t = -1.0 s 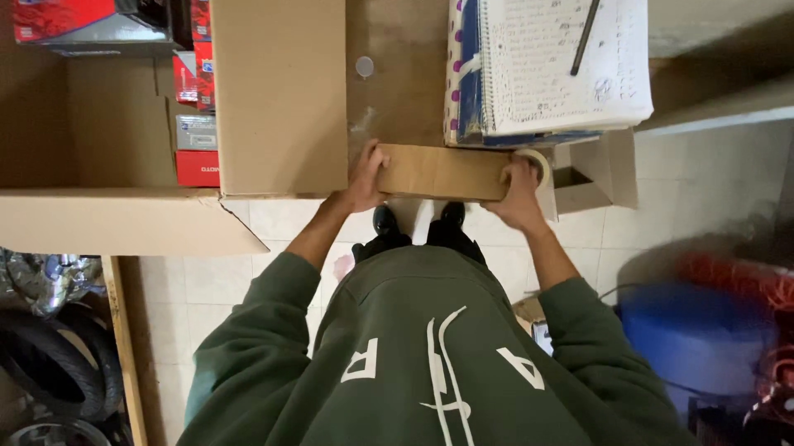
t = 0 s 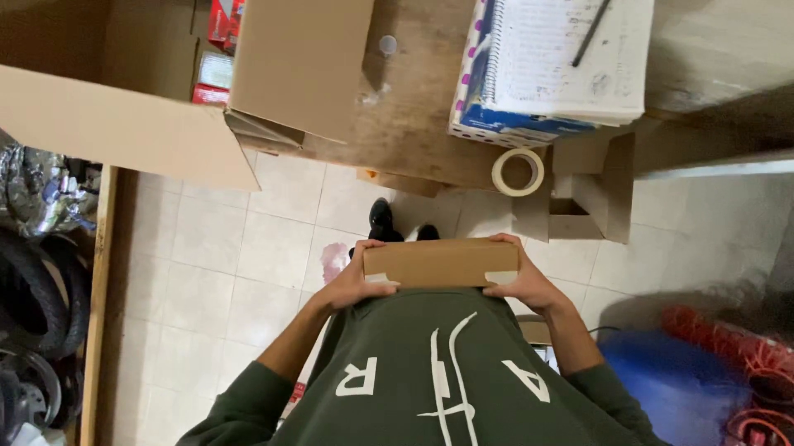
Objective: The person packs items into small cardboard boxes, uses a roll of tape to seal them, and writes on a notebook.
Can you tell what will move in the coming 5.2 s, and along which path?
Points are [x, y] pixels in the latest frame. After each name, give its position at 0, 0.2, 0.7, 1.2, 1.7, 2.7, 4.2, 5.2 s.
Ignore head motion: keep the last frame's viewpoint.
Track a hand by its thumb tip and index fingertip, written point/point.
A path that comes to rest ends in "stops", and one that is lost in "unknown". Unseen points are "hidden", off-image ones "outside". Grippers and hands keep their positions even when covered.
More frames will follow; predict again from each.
long brown cardboard box with white tape: [440, 264] [446, 255] [419, 191] [433, 175] [435, 185] [423, 185] [447, 93] [398, 82]
black pen: [592, 30] [592, 30] [592, 30] [594, 32] outside outside outside outside
left hand: [395, 291]/[381, 247] [402, 267]/[385, 233] [354, 190]/[369, 161] [369, 151]/[400, 128] [362, 157]/[391, 145] [372, 196]/[405, 194] [422, 162]/[473, 172] [287, 179]/[325, 150]
right hand: [484, 293]/[497, 236] [491, 272]/[506, 230] [526, 215]/[532, 120] [611, 13]/[606, 16] outside outside [478, 56]/outside [555, 35]/outside

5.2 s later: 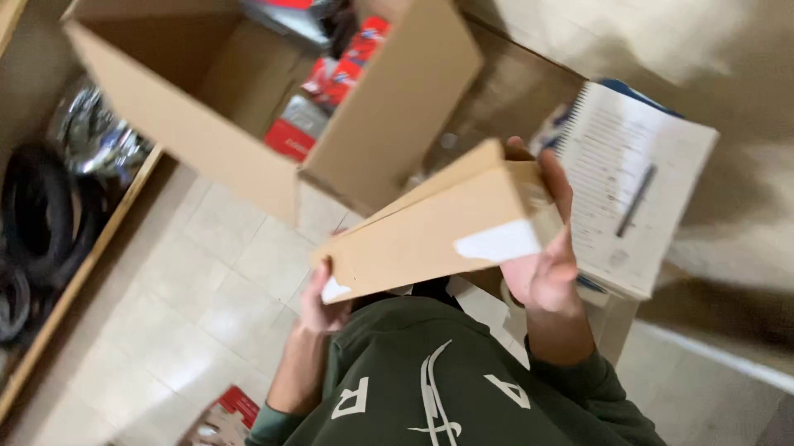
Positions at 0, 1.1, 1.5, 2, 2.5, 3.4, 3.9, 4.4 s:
long brown cardboard box with white tape: [440, 225] outside outside outside outside outside outside outside
left hand: [317, 252]/[359, 234] outside outside outside outside outside outside outside
right hand: [574, 280]/[546, 155] [54, 301]/[10, 229] outside outside outside outside outside outside

